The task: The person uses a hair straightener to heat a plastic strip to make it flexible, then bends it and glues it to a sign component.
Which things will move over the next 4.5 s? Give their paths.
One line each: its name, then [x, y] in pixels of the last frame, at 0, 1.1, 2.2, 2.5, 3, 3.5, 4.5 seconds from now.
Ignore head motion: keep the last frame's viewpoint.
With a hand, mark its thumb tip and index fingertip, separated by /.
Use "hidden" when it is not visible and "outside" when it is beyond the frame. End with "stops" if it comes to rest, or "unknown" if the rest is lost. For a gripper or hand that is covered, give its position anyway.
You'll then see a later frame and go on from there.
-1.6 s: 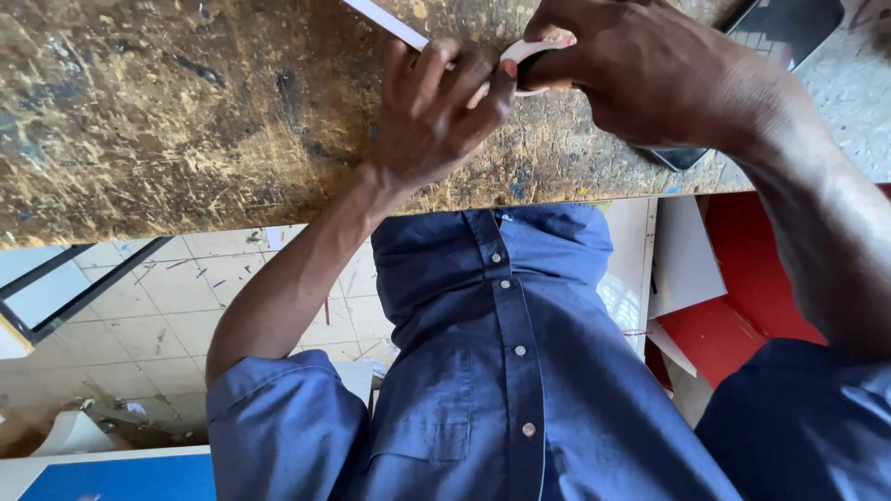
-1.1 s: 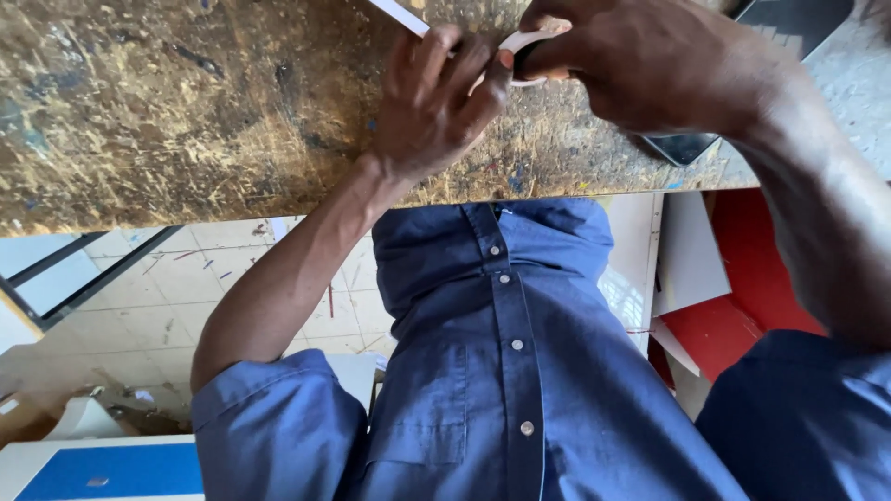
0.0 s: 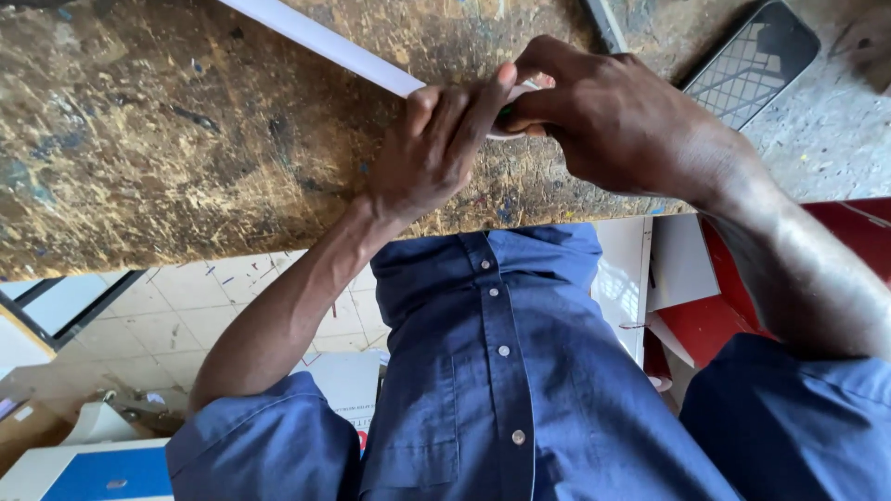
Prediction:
long white plastic strip with looped end: [313, 38] [318, 39] outside outside outside stops
small white glue bottle: hidden hidden outside [731, 128] [614, 114] [573, 130] [570, 136]
left hand: [487, 102]/[494, 79] [456, 103]/[508, 96] [475, 116]/[514, 104] [498, 126]/[522, 107] [518, 141]/[534, 100] [485, 117]/[517, 89] [483, 108]/[514, 90]
right hand: [553, 118]/[494, 121] [531, 128]/[534, 13] outside [741, 150]/[800, 101] [588, 135]/[645, 82] [558, 154]/[612, 116] [553, 154]/[601, 123]

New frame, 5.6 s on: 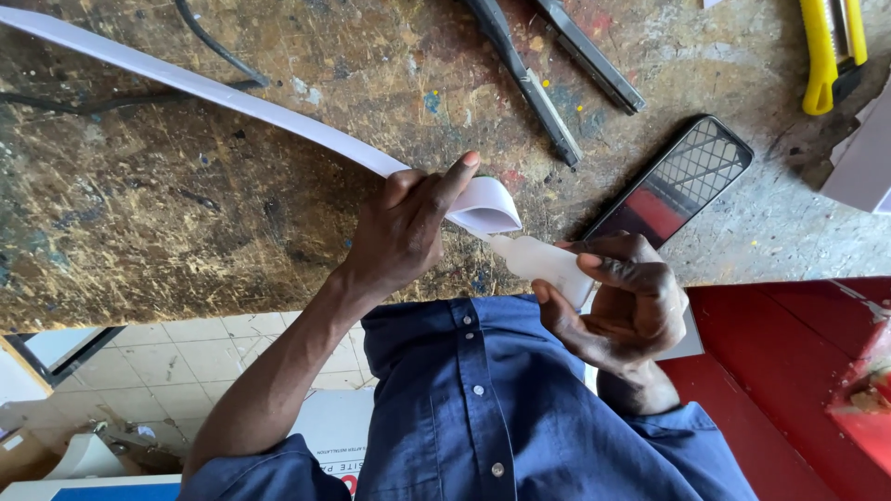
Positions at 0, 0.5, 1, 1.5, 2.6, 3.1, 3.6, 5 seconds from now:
long white plastic strip with looped end: [258, 109] [260, 111] [266, 110] [276, 111] [258, 113] [256, 109] [267, 119] [320, 118]
small white glue bottle: [540, 266] [542, 267] [535, 260] [525, 247] [707, 80] [707, 38] stops
left hand: [434, 192]/[469, 162] [436, 193]/[473, 161] [436, 189]/[478, 159] [438, 191]/[477, 160] [424, 186]/[456, 161] [425, 194]/[469, 160] [429, 194]/[443, 186] [449, 156]/[444, 159]
right hand: [539, 282]/[595, 265] [538, 288]/[589, 270] [540, 281]/[584, 264] [520, 264]/[553, 244] [680, 102]/[722, 68] [535, 243]/[525, 224] [507, 228]/[485, 223] [529, 191]/[500, 185]

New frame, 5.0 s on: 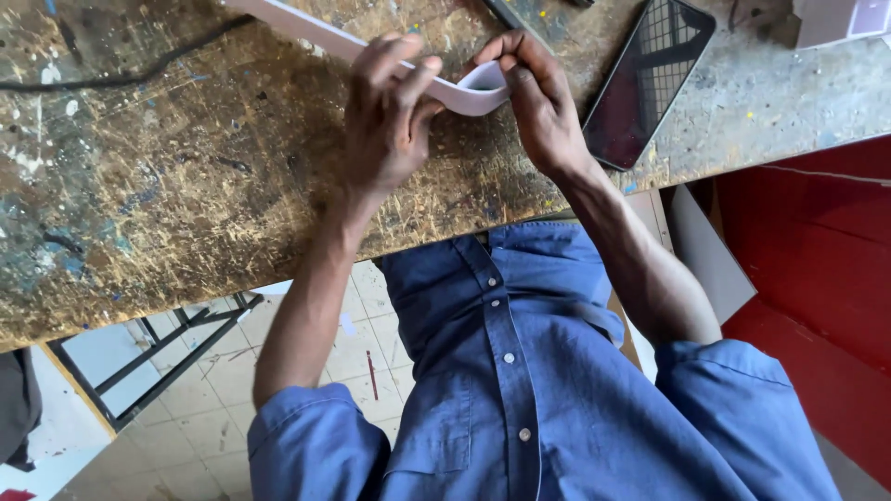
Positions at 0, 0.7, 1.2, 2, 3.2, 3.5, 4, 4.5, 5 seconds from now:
long white plastic strip with looped end: [320, 35] [382, 29] [385, 31] [368, 22] [157, 119] [231, 77] [172, 31] outside [184, 22]
left hand: [438, 83]/[428, 60] [472, 118]/[464, 106] [483, 135]/[484, 143] [454, 144]/[465, 146] [469, 219]/[460, 169] [448, 173]/[459, 150] [441, 142]/[445, 123] [434, 128]/[445, 122] [427, 124]/[428, 123]
right hand: [503, 58]/[479, 67] [543, 58]/[533, 53] [547, 76]/[540, 74] [548, 114]/[535, 108] [472, 234]/[503, 206] [467, 212]/[499, 187] [444, 181]/[470, 160] [466, 159]/[485, 130] [451, 166]/[469, 136]

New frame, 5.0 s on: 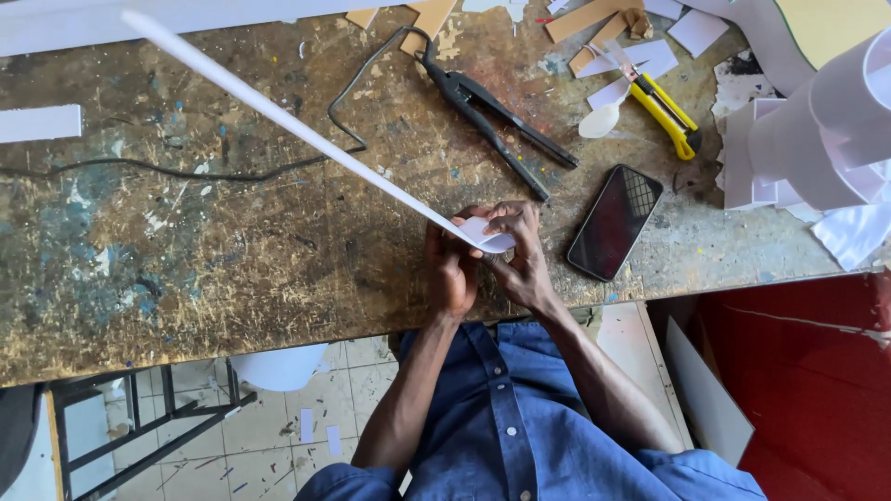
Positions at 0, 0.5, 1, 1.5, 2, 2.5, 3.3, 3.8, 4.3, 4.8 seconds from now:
long white plastic strip with looped end: [320, 143] [308, 237] [286, 307] [271, 217] [255, 255] [270, 200] [428, 148] [447, 159] [461, 163] [460, 163]
left hand: [457, 224]/[458, 223] [469, 244]/[460, 233] [471, 269]/[452, 247] [456, 262]/[453, 253] [434, 260]/[436, 255] [442, 267]/[447, 258] [478, 254]/[488, 252] [475, 264]/[480, 263] [472, 261]/[481, 258] [464, 261]/[519, 253]
right hand: [472, 251]/[487, 232] [474, 247]/[487, 220] [468, 267]/[492, 246] [467, 268]/[494, 254] [462, 277]/[475, 252] [479, 276]/[476, 280] [511, 266]/[508, 281] [513, 277]/[506, 289] [511, 283]/[501, 290] [511, 300]/[490, 294]

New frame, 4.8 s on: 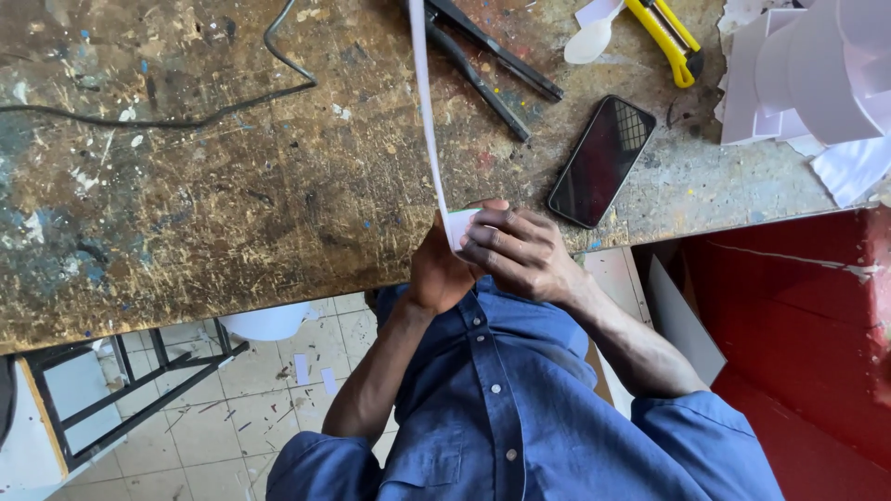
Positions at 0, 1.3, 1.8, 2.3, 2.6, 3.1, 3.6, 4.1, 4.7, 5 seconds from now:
long white plastic strip with looped end: [425, 97] [414, 99] [437, 67] [521, 47] [578, 52] [525, 70] [485, 109] [465, 113] [399, 91] [377, 93]
left hand: [437, 213]/[498, 201] [434, 224]/[479, 219] [434, 212]/[474, 221] [431, 199]/[478, 195] [419, 196]/[487, 164] [425, 213]/[487, 177] [485, 244]/[469, 196] [414, 200]/[477, 189] [434, 186]/[449, 173] [437, 189]/[446, 175]
right hand: [486, 259]/[463, 251] [468, 265]/[459, 261] [472, 274]/[462, 257] [465, 267]/[457, 249] [474, 237]/[471, 229] [489, 209]/[492, 221] [493, 202]/[495, 206] [476, 226]/[481, 227] [470, 219]/[460, 219] [479, 209]/[467, 210]

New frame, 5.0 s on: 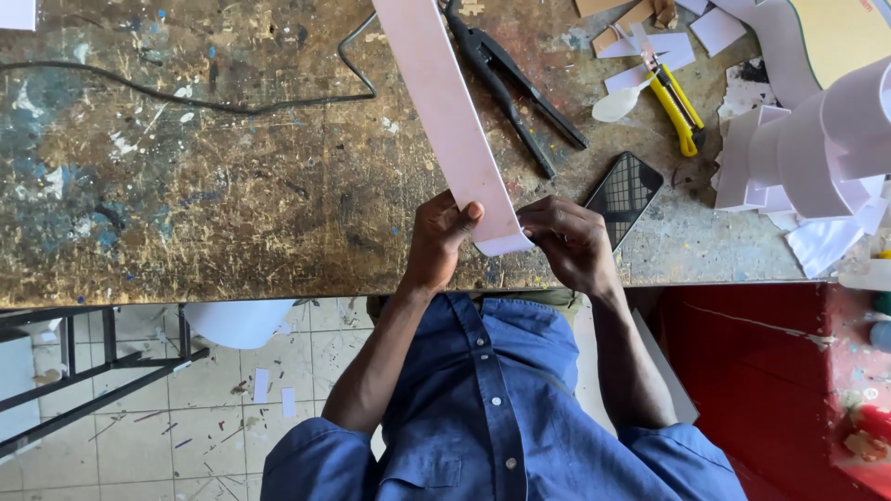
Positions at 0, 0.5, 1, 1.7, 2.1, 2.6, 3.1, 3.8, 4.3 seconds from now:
long white plastic strip with looped end: [445, 111] [432, 100] [426, 101] [367, 125] [500, 130] [511, 128] [431, 122] [377, 104] [351, 102]
left hand: [480, 204]/[487, 194] [474, 202]/[477, 202] [476, 206]/[477, 209] [467, 243]/[472, 228] [484, 231]/[476, 221] [486, 213]/[492, 200] [486, 220]/[458, 188] [483, 215]/[445, 193] [478, 212]/[439, 195]
right hand: [520, 225]/[509, 225] [500, 239]/[515, 225] [503, 240]/[514, 231] [497, 256]/[501, 242] [499, 256]/[496, 244] [497, 266]/[506, 231] [505, 254]/[521, 227] [500, 243]/[516, 223] [497, 238]/[514, 219]

